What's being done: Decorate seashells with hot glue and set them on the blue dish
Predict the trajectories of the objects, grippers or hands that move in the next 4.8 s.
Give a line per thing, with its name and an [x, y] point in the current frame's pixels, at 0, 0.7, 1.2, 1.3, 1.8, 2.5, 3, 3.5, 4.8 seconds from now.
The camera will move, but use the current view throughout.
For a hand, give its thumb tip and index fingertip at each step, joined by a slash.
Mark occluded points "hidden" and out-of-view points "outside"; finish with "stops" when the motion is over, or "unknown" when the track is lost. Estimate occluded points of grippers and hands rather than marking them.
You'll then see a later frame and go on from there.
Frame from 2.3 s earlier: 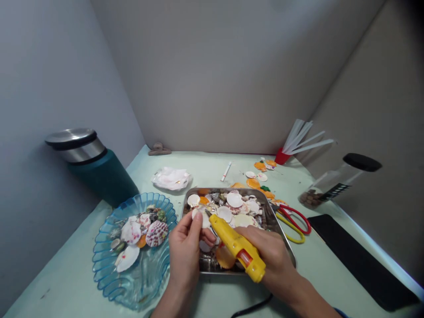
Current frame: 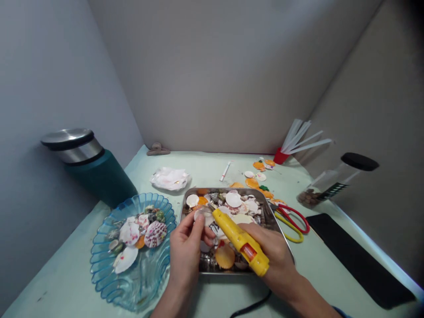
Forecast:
left hand: [205, 215]/[207, 212] [206, 214]/[208, 214] [206, 214]/[209, 213] [206, 214]/[209, 213] [206, 214]/[209, 214] [209, 215]/[212, 220] [207, 214]/[208, 213] [205, 213]/[207, 214] [207, 214]/[208, 217]

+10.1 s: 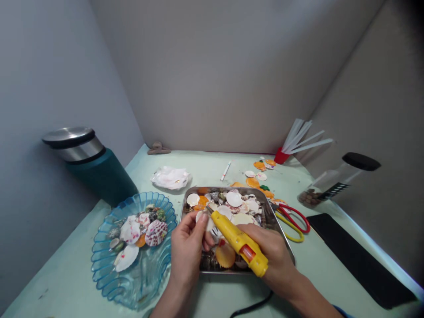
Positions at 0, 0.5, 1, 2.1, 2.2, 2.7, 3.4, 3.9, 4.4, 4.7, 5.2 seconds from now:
left hand: [209, 214]/[209, 216] [206, 212]/[207, 214] [203, 212]/[201, 211] [208, 215]/[208, 214] stops

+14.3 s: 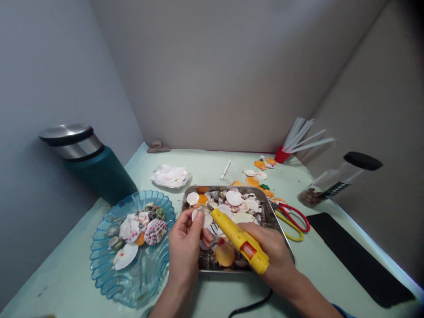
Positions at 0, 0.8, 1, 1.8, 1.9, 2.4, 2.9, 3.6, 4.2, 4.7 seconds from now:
yellow hot glue gun: [240, 240] [240, 241] [240, 241] [250, 234] [258, 221] [257, 214] [259, 215] [261, 216] [270, 215] [268, 216]
small white seashell with metal clip: [197, 214] [198, 214] [198, 214] [198, 214] [200, 214] [217, 224] stops
left hand: [205, 211]/[203, 213] [205, 211]/[204, 213] [204, 210]/[204, 214] [204, 210]/[204, 214] [206, 211]/[206, 215] [227, 223]/[223, 223] [227, 226]/[224, 226] [225, 225]/[223, 227] stops
right hand: [236, 244]/[235, 239] [237, 244]/[234, 239] [236, 245]/[235, 238] [242, 236]/[238, 230] [244, 228]/[242, 224] [238, 224]/[240, 224] [236, 226]/[240, 224] [237, 227]/[240, 223] [243, 227]/[245, 219] [242, 226]/[245, 220]

